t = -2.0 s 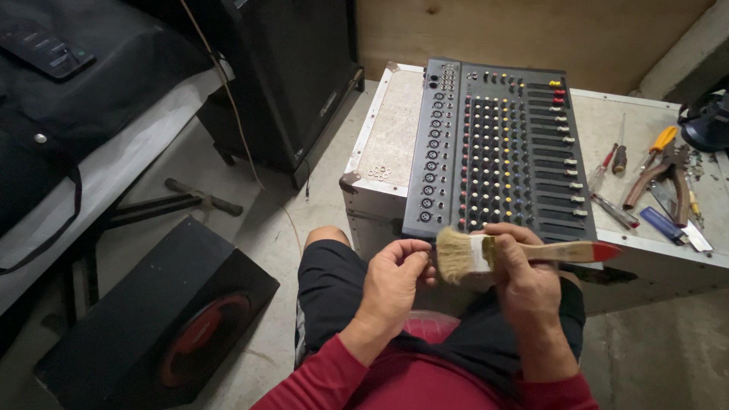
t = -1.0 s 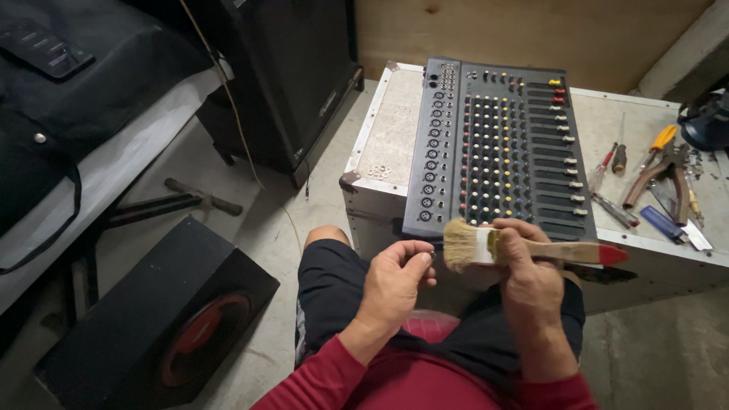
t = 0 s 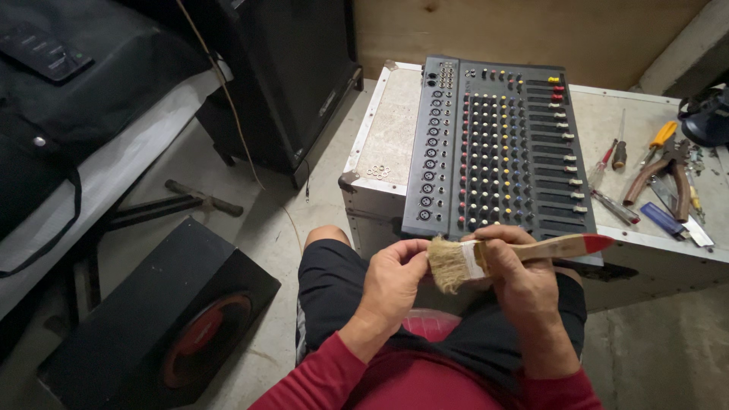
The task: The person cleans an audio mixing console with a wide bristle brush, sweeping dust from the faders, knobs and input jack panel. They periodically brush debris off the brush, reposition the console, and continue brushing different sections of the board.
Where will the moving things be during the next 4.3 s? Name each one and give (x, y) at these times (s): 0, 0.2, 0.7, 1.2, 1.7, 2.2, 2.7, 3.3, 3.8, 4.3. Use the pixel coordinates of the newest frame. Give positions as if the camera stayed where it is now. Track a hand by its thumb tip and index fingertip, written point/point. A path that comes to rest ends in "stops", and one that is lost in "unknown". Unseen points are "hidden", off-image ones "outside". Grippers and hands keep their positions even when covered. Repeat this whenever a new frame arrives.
wide bristle brush with red-tipped wooden handle: (515, 254) (531, 251) (517, 250) (518, 242) (519, 256) (523, 256) (545, 259) (538, 272) (545, 279) (555, 267)
left hand: (429, 252)/(438, 249) (433, 257)/(439, 252) (426, 256)/(430, 251) (421, 252)/(425, 248) (431, 262)/(437, 265) (423, 259)/(425, 258) (428, 259)/(429, 256) (434, 266)/(437, 263) (429, 261)/(428, 274) (439, 268)/(441, 272)
right hand: (496, 242)/(482, 233) (501, 232)/(499, 223) (489, 238)/(486, 229) (523, 225)/(500, 210) (491, 250)/(488, 228) (503, 248)/(492, 229) (525, 249)/(521, 228) (498, 259)/(505, 238) (520, 276)/(511, 251) (531, 252)/(533, 236)

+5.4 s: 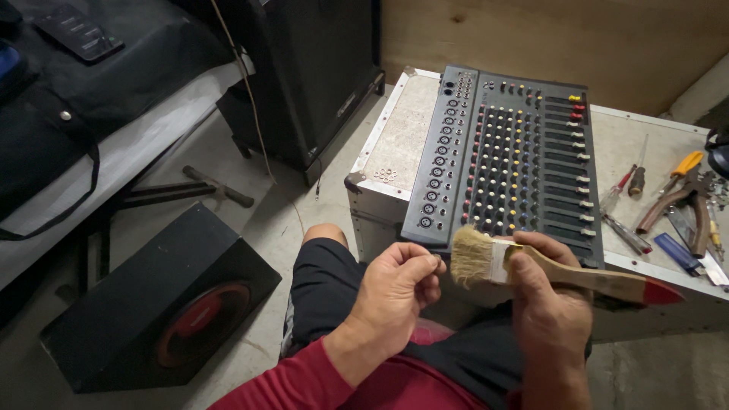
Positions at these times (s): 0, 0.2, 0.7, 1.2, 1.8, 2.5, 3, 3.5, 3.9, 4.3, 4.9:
wide bristle brush with red-tipped wooden handle: (556, 272) (555, 273) (538, 279) (559, 269) (542, 275) (542, 275) (553, 271) (532, 276) (548, 274) (556, 270) (543, 273)
right hand: (522, 256)/(526, 237) (521, 259)/(521, 239) (501, 270)/(495, 248) (524, 252)/(527, 236) (501, 262)/(505, 242) (504, 260)/(509, 241) (518, 259)/(521, 239) (494, 269)/(491, 250) (518, 261)/(516, 245) (523, 252)/(526, 236) (508, 263)/(503, 245)

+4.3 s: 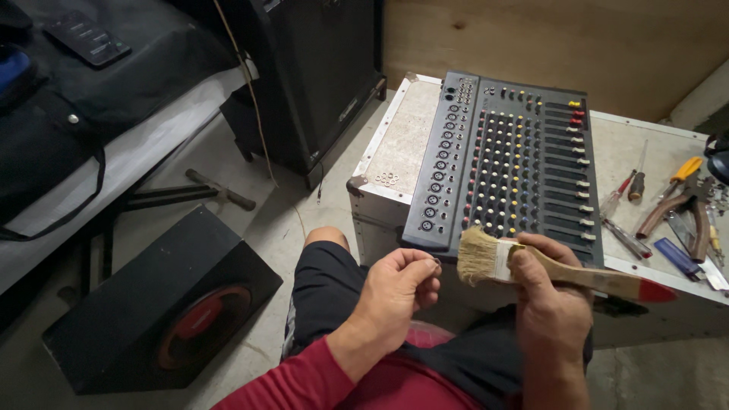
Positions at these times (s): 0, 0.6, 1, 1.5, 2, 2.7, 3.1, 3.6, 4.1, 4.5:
wide bristle brush with red-tipped wooden handle: (556, 271) (543, 274) (544, 273) (550, 271) (549, 272) (546, 273) (544, 273) (545, 273) (526, 277) (547, 274)
right hand: (523, 253)/(527, 238) (508, 264)/(504, 246) (508, 259)/(517, 242) (516, 256)/(524, 242) (514, 259)/(516, 241) (510, 258)/(518, 242) (507, 258)/(516, 243) (508, 258)/(513, 239) (489, 270)/(485, 253) (512, 262)/(511, 245)

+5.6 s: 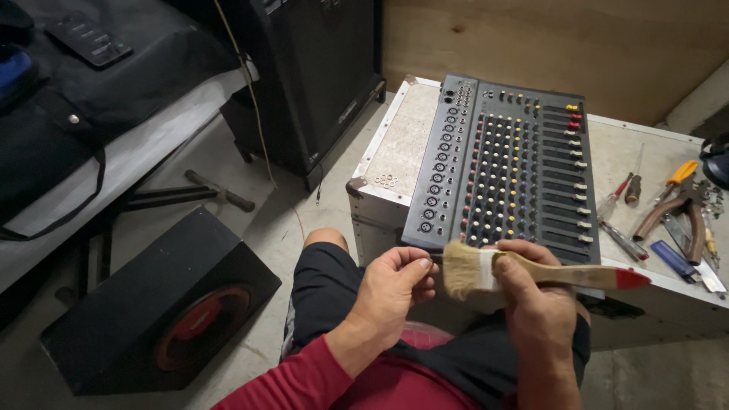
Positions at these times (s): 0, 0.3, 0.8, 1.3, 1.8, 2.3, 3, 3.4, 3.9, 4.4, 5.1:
left hand: (425, 261)/(427, 259) (432, 270)/(437, 268) (433, 269)/(436, 269) (429, 264)/(436, 261) (426, 262)/(432, 262) (430, 263)/(434, 265) (430, 266)/(437, 258) (428, 263)/(431, 259) (435, 269)/(442, 261) (429, 265)/(434, 265) (424, 265)/(430, 258)
right hand: (507, 262)/(506, 245) (486, 266)/(490, 250) (491, 268)/(490, 252) (510, 256)/(514, 242) (496, 267)/(491, 252) (506, 262)/(501, 248) (515, 255)/(517, 240) (511, 254)/(511, 240) (498, 258)/(507, 243) (490, 262)/(495, 248) (500, 261)/(497, 247)

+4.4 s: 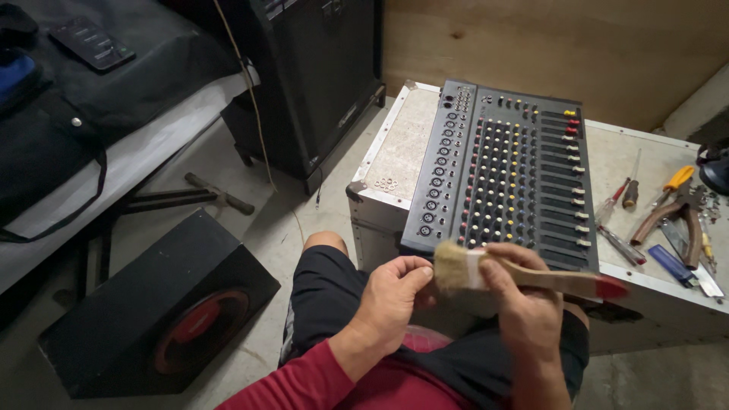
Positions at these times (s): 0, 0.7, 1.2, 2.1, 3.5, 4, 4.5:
wide bristle brush with red-tipped wooden handle: (525, 277) (532, 276) (523, 277) (525, 292) (530, 228) (524, 189) (510, 194)
left hand: (428, 268)/(433, 268) (424, 268)/(429, 261) (428, 267)/(434, 270) (423, 256)/(422, 251) (451, 222)/(454, 225) (444, 173)/(443, 175) (443, 180)/(441, 183)
right hand: (488, 266)/(493, 252) (499, 264)/(496, 250) (485, 268)/(485, 254) (494, 275)/(498, 265) (506, 213)/(520, 205) (508, 175)/(514, 172) (491, 180)/(496, 179)

